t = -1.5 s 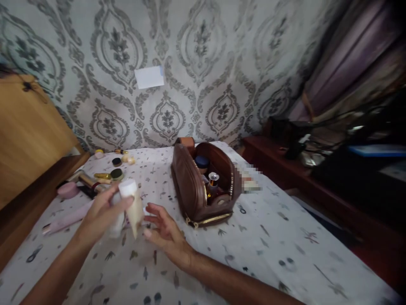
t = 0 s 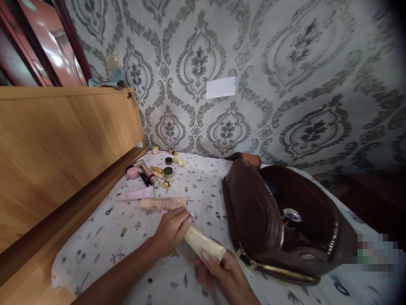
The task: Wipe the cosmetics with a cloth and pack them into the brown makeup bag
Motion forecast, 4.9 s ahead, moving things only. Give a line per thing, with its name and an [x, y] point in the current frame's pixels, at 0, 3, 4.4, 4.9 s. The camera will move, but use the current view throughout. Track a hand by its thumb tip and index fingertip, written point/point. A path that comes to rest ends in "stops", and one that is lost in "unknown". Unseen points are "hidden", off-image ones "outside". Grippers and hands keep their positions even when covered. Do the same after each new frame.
cream tube with white cap: [203, 243] [182, 187] [217, 258] [232, 278]
left hand: [190, 217]/[192, 227] [173, 185]/[169, 184] [223, 266]/[222, 245] [216, 256]/[224, 264]
right hand: [200, 248]/[194, 261] [189, 279]/[183, 270] [230, 278]/[210, 266] [277, 303]/[246, 284]

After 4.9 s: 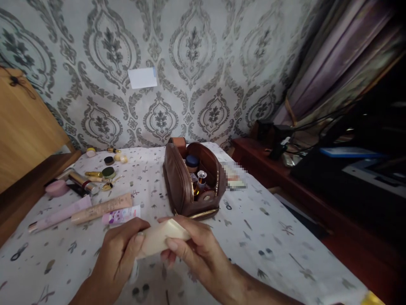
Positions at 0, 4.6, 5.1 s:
cream tube with white cap: [160, 238] hidden [199, 185]

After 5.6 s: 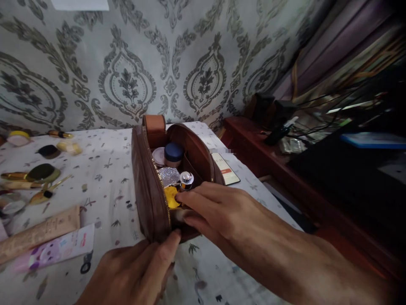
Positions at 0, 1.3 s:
cream tube with white cap: [181, 215] [183, 232]
left hand: [163, 256]/[180, 236] outside/[144, 281]
right hand: [197, 215]/[190, 229] [200, 214]/[183, 214]

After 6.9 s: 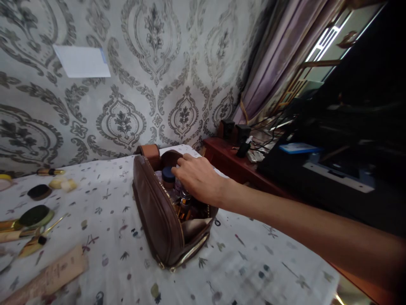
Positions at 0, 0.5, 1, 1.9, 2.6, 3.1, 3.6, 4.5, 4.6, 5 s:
white wiping cloth: hidden hidden outside hidden [27, 298] outside hidden hidden hidden outside
jar with dark green lid: [36, 218] [36, 218] [36, 218] hidden [46, 270] outside outside outside stops
right hand: [182, 175]/[178, 178] [177, 215]/[192, 231] outside outside [62, 278]/[64, 269] outside/[59, 295] outside/[68, 302] outside outside outside

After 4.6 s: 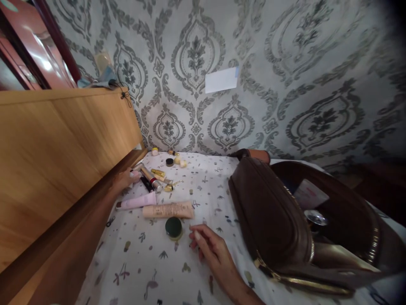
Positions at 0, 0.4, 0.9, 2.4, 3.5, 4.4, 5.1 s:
white wiping cloth: hidden [134, 176] [197, 236] [197, 232] [207, 253] [202, 252] [203, 256]
round pink jar: [134, 175] [142, 173] [216, 239] [203, 251] [216, 255] [215, 244] [212, 254]
left hand: [140, 175]/[133, 171] [143, 173]/[142, 166] [213, 243]/[211, 208] [189, 220]/[203, 219] [209, 233]/[208, 231] [207, 234]/[214, 230] [208, 231]/[216, 231]
right hand: [195, 232]/[189, 233] [195, 230]/[189, 233] [234, 237]/[222, 230] [198, 277]/[204, 240] [201, 276]/[211, 236] [216, 257]/[211, 243] [211, 271]/[211, 240]

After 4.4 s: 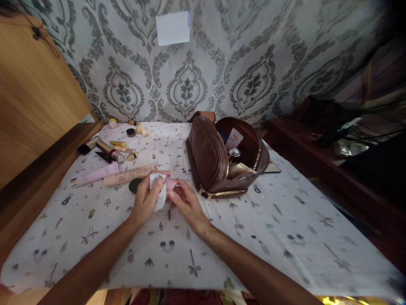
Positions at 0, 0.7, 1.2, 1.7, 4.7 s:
left hand: [161, 178]/[168, 175] [162, 175]/[170, 175] [155, 173]/[164, 175] [154, 170]/[162, 175] unknown
right hand: [168, 190]/[167, 185] [168, 203]/[166, 182] [163, 198]/[171, 179] [164, 203]/[168, 181] unknown

